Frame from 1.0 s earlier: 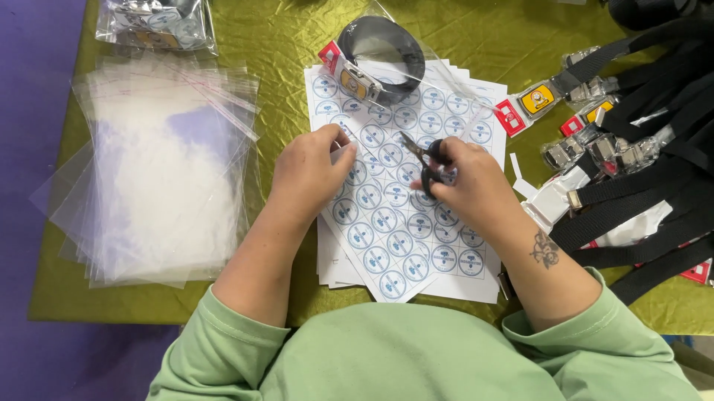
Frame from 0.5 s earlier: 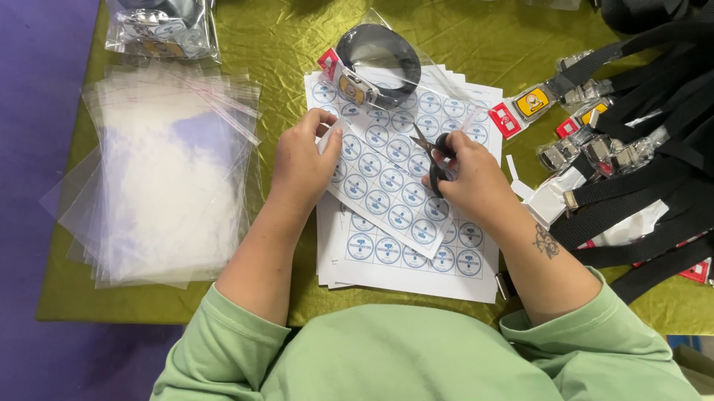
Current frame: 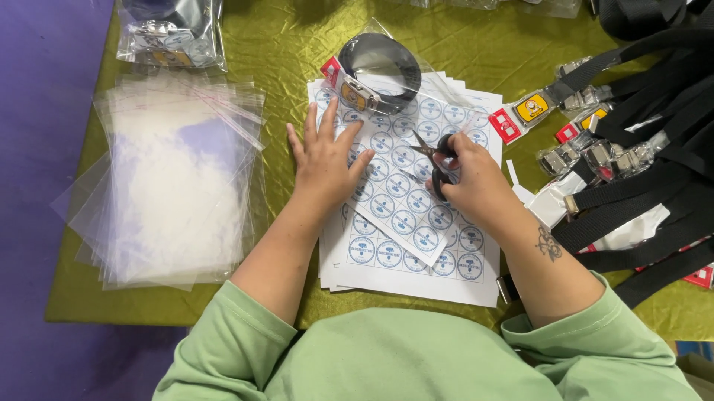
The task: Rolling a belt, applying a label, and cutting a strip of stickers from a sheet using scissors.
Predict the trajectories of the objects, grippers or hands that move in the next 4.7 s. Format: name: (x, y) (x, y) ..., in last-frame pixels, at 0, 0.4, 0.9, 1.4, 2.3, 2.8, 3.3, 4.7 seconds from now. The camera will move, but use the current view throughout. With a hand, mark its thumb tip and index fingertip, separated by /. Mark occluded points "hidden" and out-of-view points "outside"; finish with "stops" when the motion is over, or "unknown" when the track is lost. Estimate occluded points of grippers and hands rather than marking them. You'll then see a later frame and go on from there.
black-handled scissors: (435, 156) (433, 155) (461, 146) (422, 158) (488, 129) (548, 115) (531, 130) (418, 179)
strip of blue round stickers: hidden hidden (416, 168) (332, 104) (405, 183) (401, 99) (363, 91) (320, 152)
left hand: (373, 148)/(359, 128) (392, 156)/(389, 152) (410, 157)/(404, 161) (327, 116)/(329, 123) (399, 183)/(401, 169) (348, 122)/(341, 119) (342, 117)/(329, 93) (273, 114)/(275, 119)
right hand: (434, 187)/(441, 158) (438, 185)/(438, 156) (421, 172)/(437, 153) (397, 183)/(406, 171) (449, 139)/(456, 137) (507, 113)/(509, 119) (480, 128)/(488, 133) (394, 213)/(391, 192)

